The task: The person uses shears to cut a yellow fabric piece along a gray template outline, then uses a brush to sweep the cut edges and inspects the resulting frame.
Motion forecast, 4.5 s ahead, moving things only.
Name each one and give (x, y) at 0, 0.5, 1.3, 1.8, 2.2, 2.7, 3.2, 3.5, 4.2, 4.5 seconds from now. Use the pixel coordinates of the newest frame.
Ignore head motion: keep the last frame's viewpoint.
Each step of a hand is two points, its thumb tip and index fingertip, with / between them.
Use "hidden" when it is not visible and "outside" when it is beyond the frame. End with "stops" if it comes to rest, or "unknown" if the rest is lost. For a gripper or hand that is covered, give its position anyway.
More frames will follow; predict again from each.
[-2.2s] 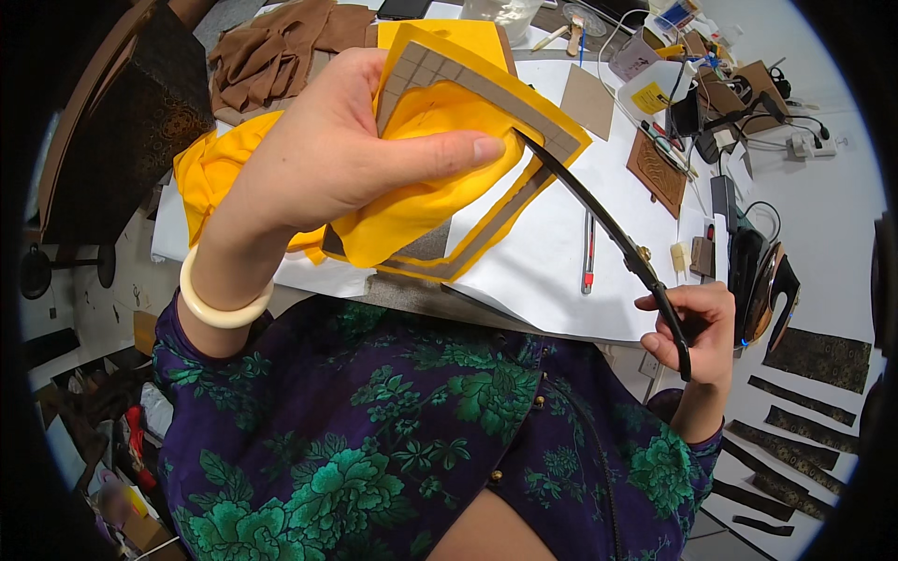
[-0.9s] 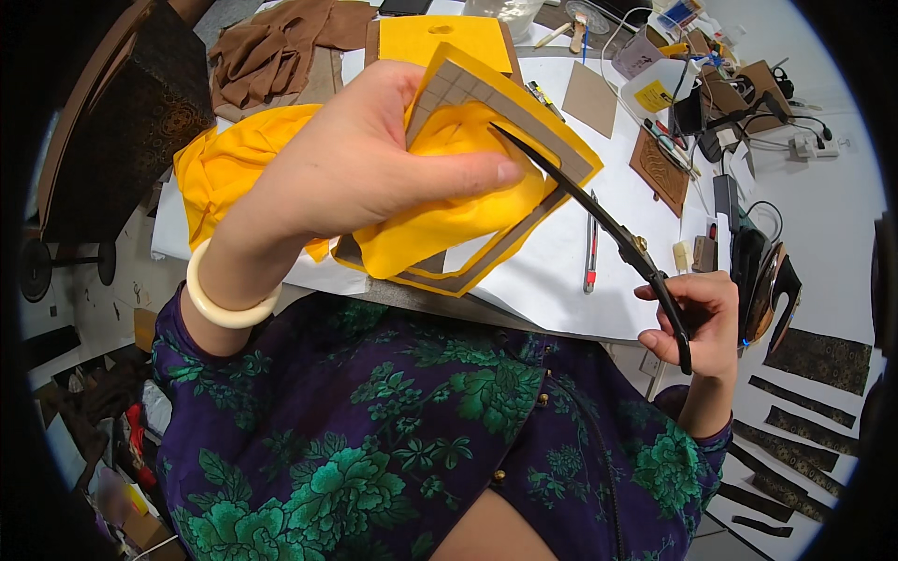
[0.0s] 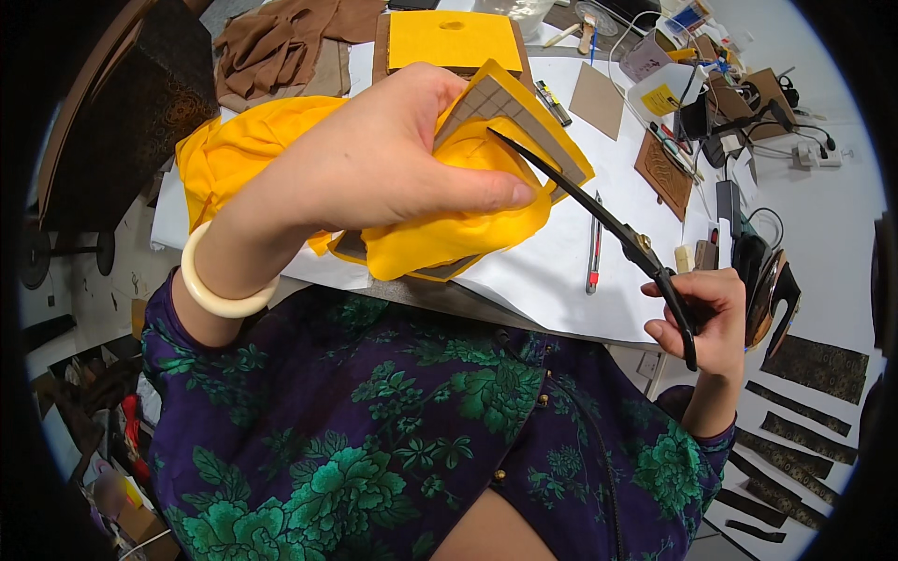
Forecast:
black tailor's shears: (633, 245) (640, 245) (669, 149) (720, 144) (683, 152) (582, 219) (540, 238) (541, 237) (554, 234) (566, 237)
gray template frame with yellow fabric edging: (484, 171) (465, 184) (485, 187) (523, 89) (494, 86) (414, 60) (411, 60) (413, 60) (417, 56) (419, 52)
yellow fabric center offcut: (456, 217) (440, 231) (463, 237) (624, 92) (626, 104) (506, 57) (515, 58) (520, 59) (526, 72) (536, 107)
left hand: (521, 206)/(524, 155) (517, 217)/(499, 175) (523, 243)/(495, 190) (373, 135)/(346, 77) (533, 112)/(536, 69) (484, 98)/(462, 81) (485, 96)/(461, 81) (486, 97)/(466, 83) (490, 101)/(469, 87) (495, 107)/(478, 94)
right hand: (650, 324)/(656, 291) (659, 326)/(668, 290) (617, 238)/(639, 198) (611, 155)/(641, 159) (569, 173)/(601, 176) (558, 311)/(552, 273) (543, 332)/(524, 305) (540, 329)/(525, 304) (552, 326)/(539, 303) (562, 330)/(551, 301)

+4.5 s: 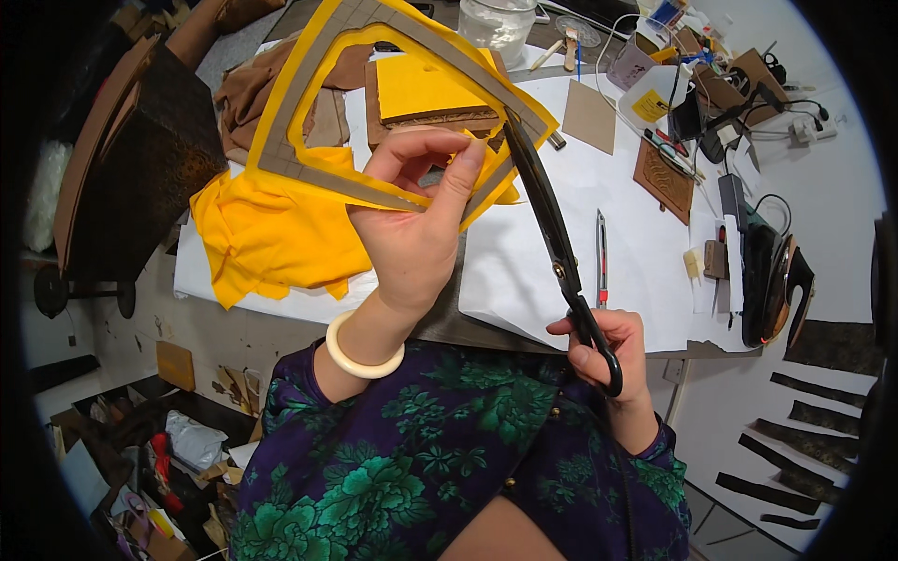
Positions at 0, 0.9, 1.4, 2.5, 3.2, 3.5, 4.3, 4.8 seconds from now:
black tailor's shears: (564, 264) (581, 266) (647, 154) (604, 163) (588, 241) (537, 292) stops
gray template frame with yellow fabric edging: (398, 112) (396, 115) (434, 148) (473, 247) (464, 221) (493, 191) (487, 219) (484, 219)
yellow fabric center offcut: (491, 175) (483, 218) (497, 268) (243, 520) hidden hidden hidden hidden
left hand: (476, 156)/(458, 145) (476, 169)/(458, 159) (491, 205)/(478, 194) (306, 349)/(326, 331) (379, 188)/(388, 194) (402, 147)/(414, 159) (416, 157)/(422, 171) (416, 156)/(421, 172)
right hand: (568, 353)/(556, 326) (587, 348)/(578, 328) (562, 233)/(589, 219) (559, 251)/(579, 235) (576, 316)/(583, 288) (563, 378)/(553, 336) (548, 379)/(540, 336) (549, 379)/(541, 338)

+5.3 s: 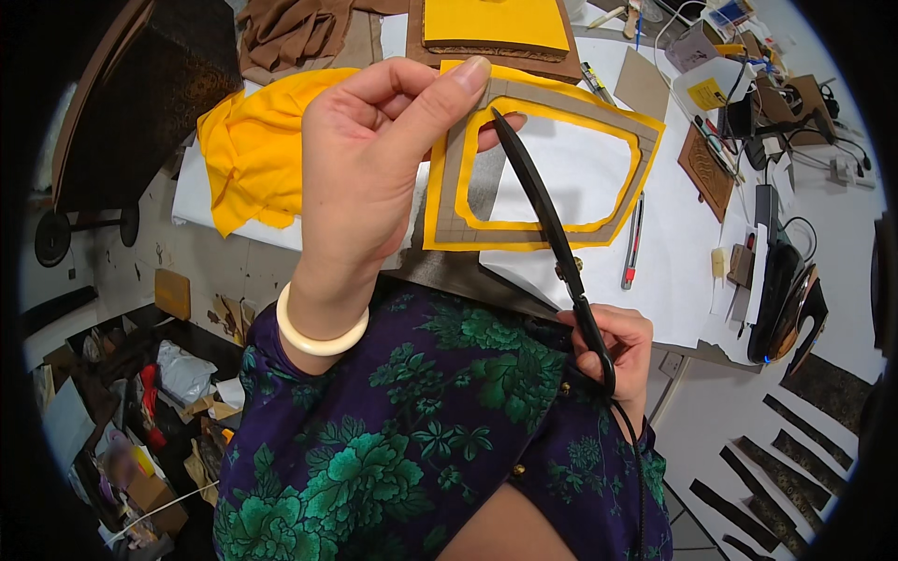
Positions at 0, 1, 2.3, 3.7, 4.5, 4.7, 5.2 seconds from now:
black tailor's shears: (565, 261) hidden (700, 185) (561, 231) stops
gray template frame with yellow fabric edging: (542, 165) (543, 168) (516, 213) (519, 133) (510, 136) stops
left hand: (475, 74)/(481, 89) (465, 76)/(481, 91) (523, 128)/(506, 144) (445, 57)/(451, 57) (434, 60)/(460, 57) stops

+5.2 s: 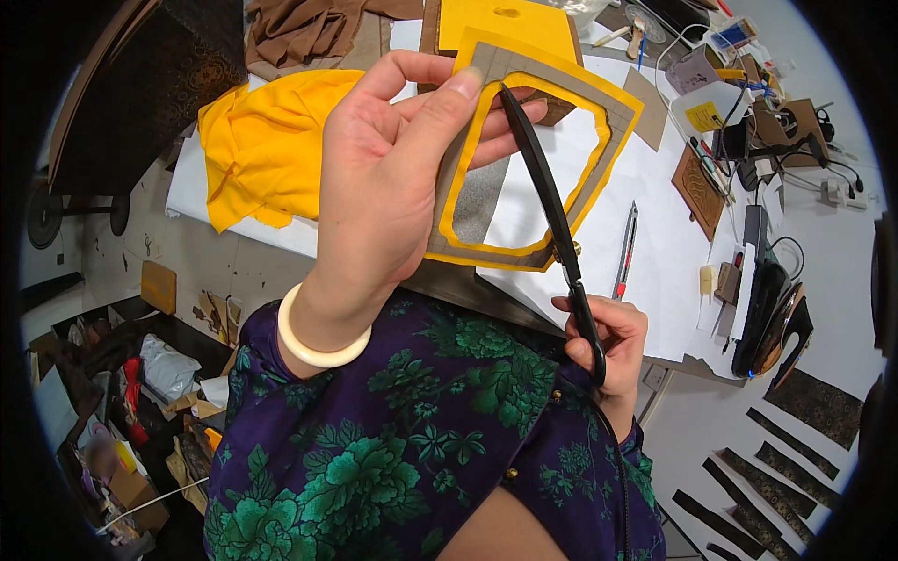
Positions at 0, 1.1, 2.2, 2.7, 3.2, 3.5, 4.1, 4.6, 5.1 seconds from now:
black tailor's shears: (564, 247) (574, 258) (727, 188) (556, 249) (556, 247) (560, 255) stops
gray template frame with yellow fabric edging: (526, 158) (508, 174) (551, 164) (560, 133) (561, 136) (557, 144) (547, 152) (536, 154) (525, 163)
left hand: (462, 74)/(485, 74) (474, 79)/(490, 87) (457, 127)/(470, 122) (458, 84)/(473, 76) (463, 82)/(479, 72) (456, 85)/(481, 77) (460, 84)/(477, 82) (459, 86)/(478, 79) (467, 91)/(482, 97)
right hand: (561, 348)/(564, 297) (580, 353)/(580, 305) (658, 229)/(676, 214) (557, 350)/(554, 298) (551, 347)/(553, 297) (562, 355)/(557, 301) (567, 362)/(560, 310) stops

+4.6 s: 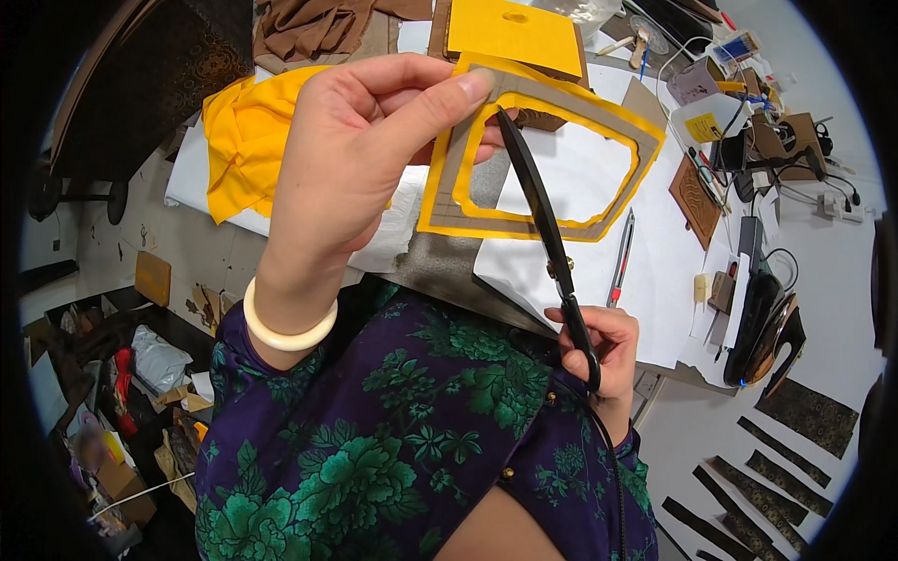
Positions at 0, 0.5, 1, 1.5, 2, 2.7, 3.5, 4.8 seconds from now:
black tailor's shears: (558, 262) (560, 263) (563, 265) (657, 243) (657, 175) (552, 255) stops
gray template frame with yellow fabric edging: (542, 154) (531, 162) (511, 173) (505, 193) (529, 189) (525, 161) (526, 168) (509, 169)
left hand: (471, 84)/(489, 79) (479, 90)/(492, 97) (489, 91)/(492, 105) (501, 109)/(503, 120) (447, 132)/(475, 138) (446, 88)/(454, 89) (452, 83)/(462, 89) (444, 85)/(463, 94)
right hand: (562, 363)/(558, 310) (562, 359)/(563, 309) (571, 358)/(570, 309) (596, 332)/(620, 277) (580, 231)/(607, 214) (546, 355)/(546, 304) (549, 357)/(548, 305) (559, 358)/(556, 306)

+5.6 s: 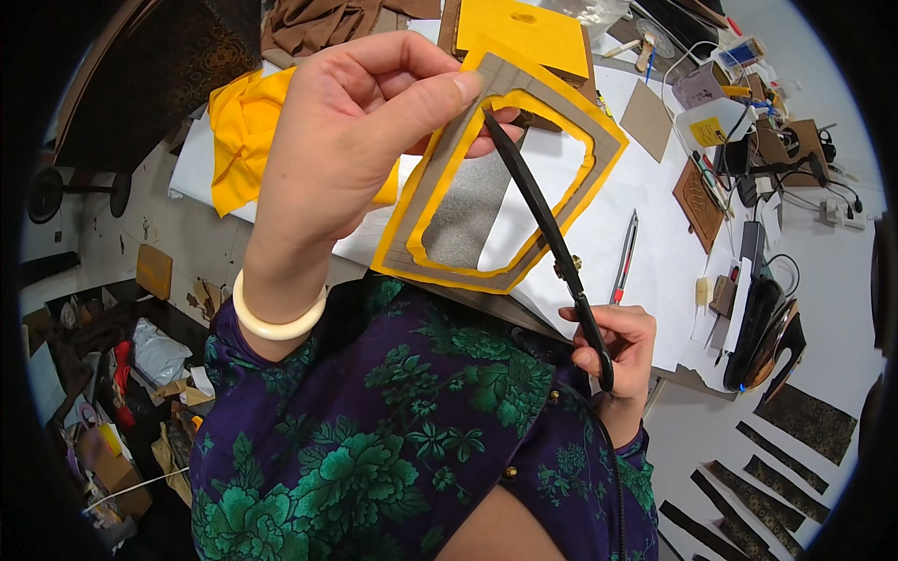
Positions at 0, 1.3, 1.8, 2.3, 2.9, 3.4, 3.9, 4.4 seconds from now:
black tailor's shears: (564, 261) (594, 220) stops
gray template frame with yellow fabric edging: (500, 175) (509, 190) (521, 163) (526, 145) (534, 131) (554, 115) (613, 167) (609, 188)
wooden-handled glue brush: (645, 52) (657, 43) outside outside outside (770, 69) (764, 243) (747, 252)
left hand: (462, 73)/(477, 91) (444, 122)/(447, 106) (435, 110)/(439, 104) (436, 122)/(437, 115) (433, 117)/(436, 119) (453, 94)/(465, 98) (507, 120)/(516, 119) (515, 132)/(523, 134)
right hand: (572, 356)/(571, 308) (637, 55)/(646, 62) (717, 7)/(716, 18) outside outside (806, 120)/(810, 118) (687, 266)/(728, 257) (703, 283)/(740, 271)

